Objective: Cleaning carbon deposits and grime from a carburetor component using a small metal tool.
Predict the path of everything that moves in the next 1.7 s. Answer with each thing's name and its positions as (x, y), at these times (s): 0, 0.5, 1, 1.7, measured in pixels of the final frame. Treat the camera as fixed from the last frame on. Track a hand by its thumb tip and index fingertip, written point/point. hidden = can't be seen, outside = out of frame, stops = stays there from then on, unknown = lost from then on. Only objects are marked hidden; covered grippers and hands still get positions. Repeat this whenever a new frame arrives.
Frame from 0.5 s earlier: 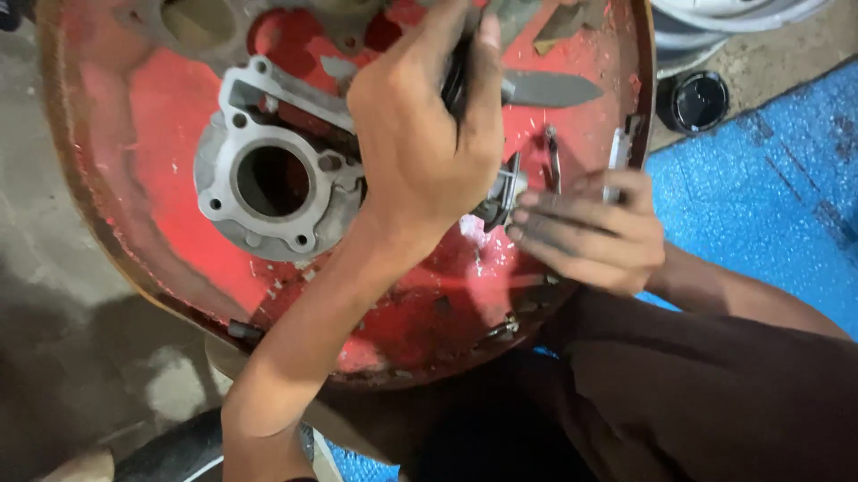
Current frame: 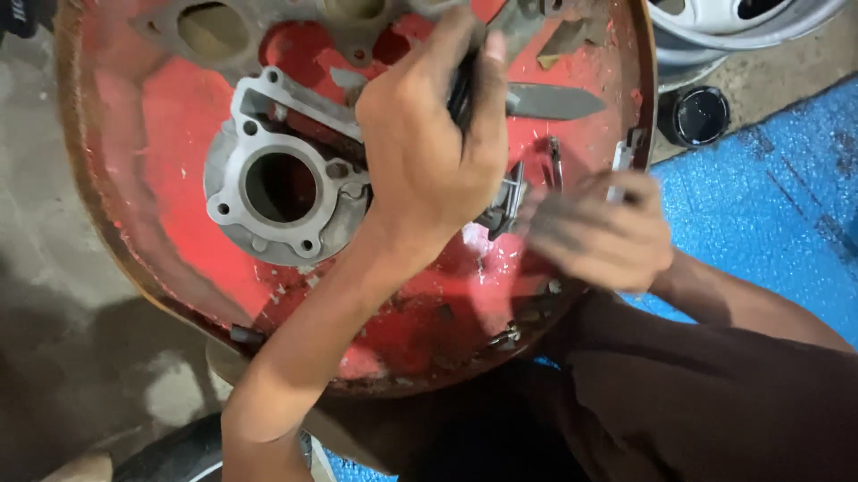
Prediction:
small folded piece of sandpaper: (528, 209) (529, 182) (535, 164) (531, 175)
right hand: (545, 229)/(521, 219) (547, 233)/(526, 214) (542, 177)/(534, 204) (560, 249)/(527, 220)

